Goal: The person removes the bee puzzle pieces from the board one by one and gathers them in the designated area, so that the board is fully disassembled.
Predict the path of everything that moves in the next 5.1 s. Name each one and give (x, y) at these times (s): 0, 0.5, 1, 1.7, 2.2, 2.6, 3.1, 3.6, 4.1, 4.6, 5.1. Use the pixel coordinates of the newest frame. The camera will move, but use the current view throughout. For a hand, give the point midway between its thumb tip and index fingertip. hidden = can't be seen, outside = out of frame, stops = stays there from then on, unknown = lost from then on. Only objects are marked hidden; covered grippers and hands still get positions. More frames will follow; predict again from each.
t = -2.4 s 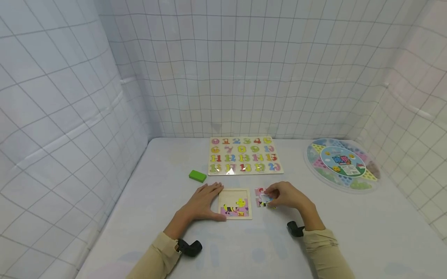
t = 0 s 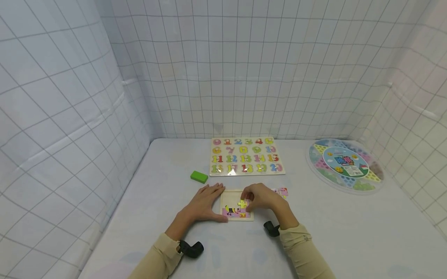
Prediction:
yellow bee head puzzle piece: (243, 204) (243, 203) (244, 202) (267, 201) (284, 201) (283, 202) (283, 202) (283, 203) (285, 203) (284, 202) hidden
right hand: (237, 205) (237, 205) (239, 203) (262, 202) (280, 201) (279, 201) (278, 202) (278, 203) (279, 203) (278, 202) (261, 203)

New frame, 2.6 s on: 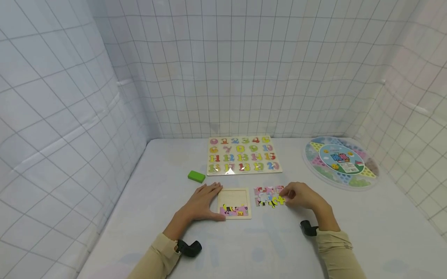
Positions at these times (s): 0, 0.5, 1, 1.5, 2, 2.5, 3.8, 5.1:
right hand: (277, 200) (275, 201) (276, 201) (277, 201) (275, 200) (258, 202) (217, 212) (218, 211)

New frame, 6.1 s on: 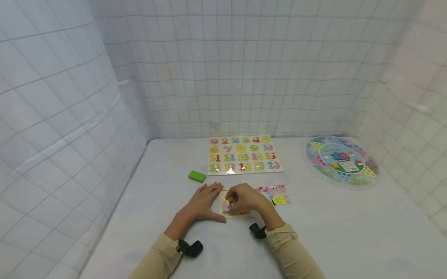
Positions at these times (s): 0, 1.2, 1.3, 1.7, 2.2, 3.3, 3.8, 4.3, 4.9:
pink bee tail corner puzzle piece: (227, 205) (265, 211) (263, 212) (263, 212) hidden hidden hidden hidden (265, 212)
pink bee legs edge puzzle piece: (235, 210) (235, 210) (235, 210) (235, 210) (235, 210) (234, 211) (234, 211) (235, 209) (253, 204)
right hand: (221, 206) (258, 213) (257, 213) (257, 214) (250, 211) (228, 213) (229, 212) (229, 210) (247, 205)

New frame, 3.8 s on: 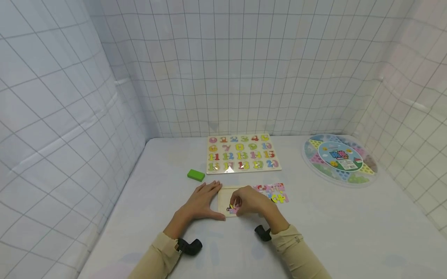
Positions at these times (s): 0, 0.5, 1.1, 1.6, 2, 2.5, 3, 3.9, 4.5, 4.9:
pink bee legs edge puzzle piece: (233, 209) (234, 207) (251, 202) (275, 207) (274, 209) (273, 210) hidden hidden hidden hidden
right hand: (228, 211) (228, 208) (246, 203) (268, 208) (268, 211) (267, 211) (248, 206) (236, 209) (237, 206) (242, 202)

